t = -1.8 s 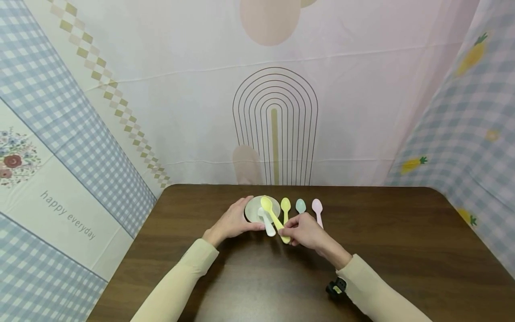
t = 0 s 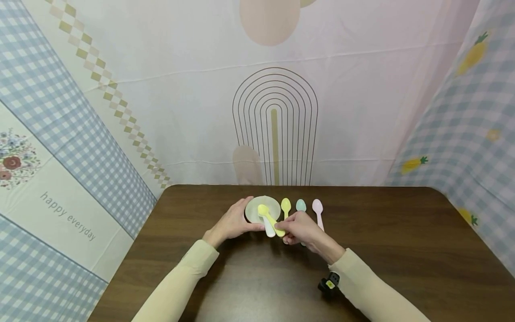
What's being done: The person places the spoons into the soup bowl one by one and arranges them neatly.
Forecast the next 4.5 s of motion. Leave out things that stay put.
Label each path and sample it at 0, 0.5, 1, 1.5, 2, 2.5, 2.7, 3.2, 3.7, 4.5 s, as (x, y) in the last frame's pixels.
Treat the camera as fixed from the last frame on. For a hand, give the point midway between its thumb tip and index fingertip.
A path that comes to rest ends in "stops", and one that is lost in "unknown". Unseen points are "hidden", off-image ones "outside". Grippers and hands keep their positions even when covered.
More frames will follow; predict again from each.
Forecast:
right hand: (277, 230) (275, 229) (276, 228) (279, 227) (292, 227) (301, 228) (306, 229) (313, 231) (318, 232) (323, 235)

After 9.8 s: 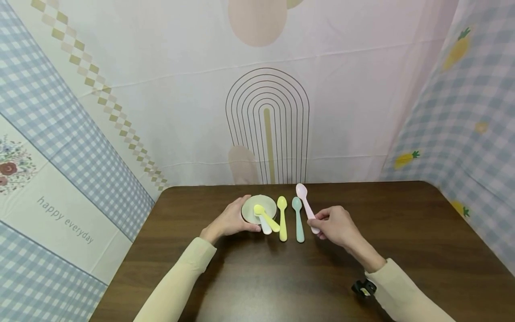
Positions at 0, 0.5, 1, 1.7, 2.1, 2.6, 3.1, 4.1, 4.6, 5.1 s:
pink plastic spoon: (308, 208) (301, 211) (294, 213) (289, 214) (285, 215) (284, 215) (281, 215) (275, 215) stops
right hand: (312, 224) (306, 226) (299, 228) (294, 229) (292, 229) (291, 228) (289, 227) (284, 225) stops

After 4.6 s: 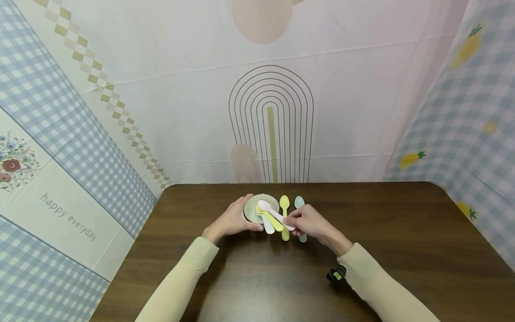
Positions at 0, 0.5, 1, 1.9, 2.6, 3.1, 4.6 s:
right hand: (285, 223) (283, 223) (281, 223) (280, 222) (282, 222) (287, 225) (299, 227)

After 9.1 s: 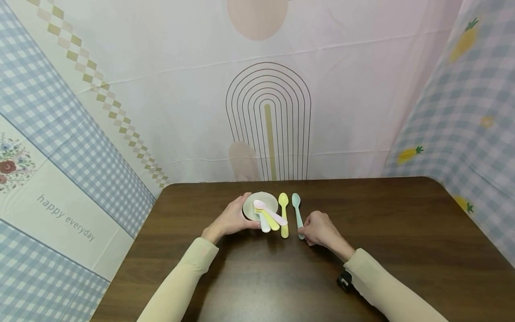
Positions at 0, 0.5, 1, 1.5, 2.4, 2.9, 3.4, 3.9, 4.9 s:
mint green plastic spoon: (299, 216) (299, 216) (299, 216) (299, 215) (300, 213) (299, 212) (297, 215) (292, 218) (286, 216)

